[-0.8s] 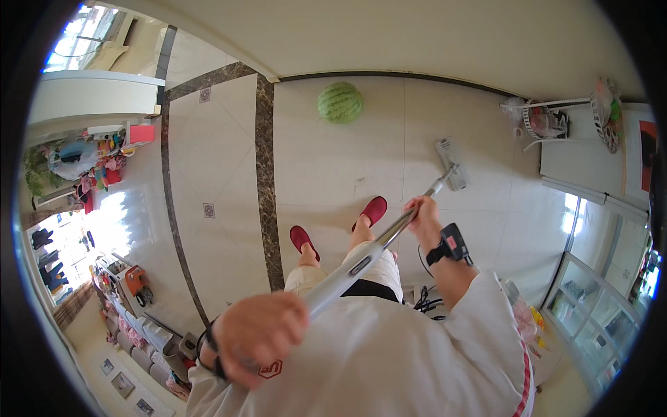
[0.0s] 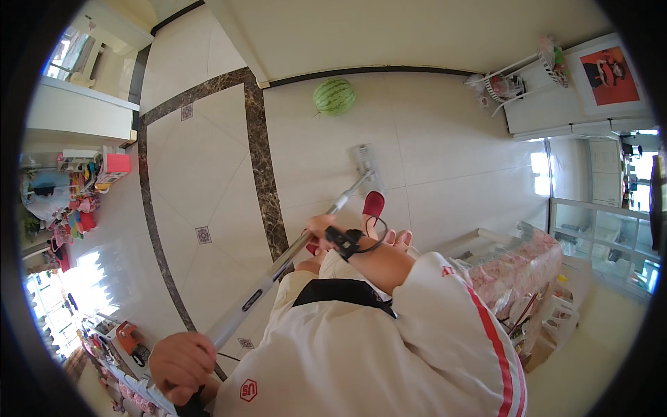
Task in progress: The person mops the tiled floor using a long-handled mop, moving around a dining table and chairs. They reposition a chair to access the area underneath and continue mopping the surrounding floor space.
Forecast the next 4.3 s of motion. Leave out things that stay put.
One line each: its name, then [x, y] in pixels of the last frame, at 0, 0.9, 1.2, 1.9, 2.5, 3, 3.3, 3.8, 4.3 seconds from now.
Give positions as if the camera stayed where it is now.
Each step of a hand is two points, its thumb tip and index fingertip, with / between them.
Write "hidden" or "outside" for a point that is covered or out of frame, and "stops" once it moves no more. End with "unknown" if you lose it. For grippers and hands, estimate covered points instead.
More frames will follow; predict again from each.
long-handled silver flat mop: [299, 245] [372, 248] [439, 216] [418, 158] [303, 242] [238, 289] [239, 301] [224, 240] [149, 168]
left hand: [202, 395]/[197, 388] [302, 408]/[283, 393] [415, 332]/[397, 318] [408, 203]/[394, 226] [165, 363]/[186, 385] [133, 377]/[147, 385] [124, 397]/[135, 390] [81, 291]/[87, 283] unknown
right hand: [308, 222]/[309, 224] [384, 205]/[386, 209] [436, 192]/[437, 194] [411, 149]/[413, 152] [308, 225]/[311, 226] [266, 252]/[269, 254] [281, 261]/[282, 264] [267, 229]/[267, 229] [199, 166]/[199, 168]

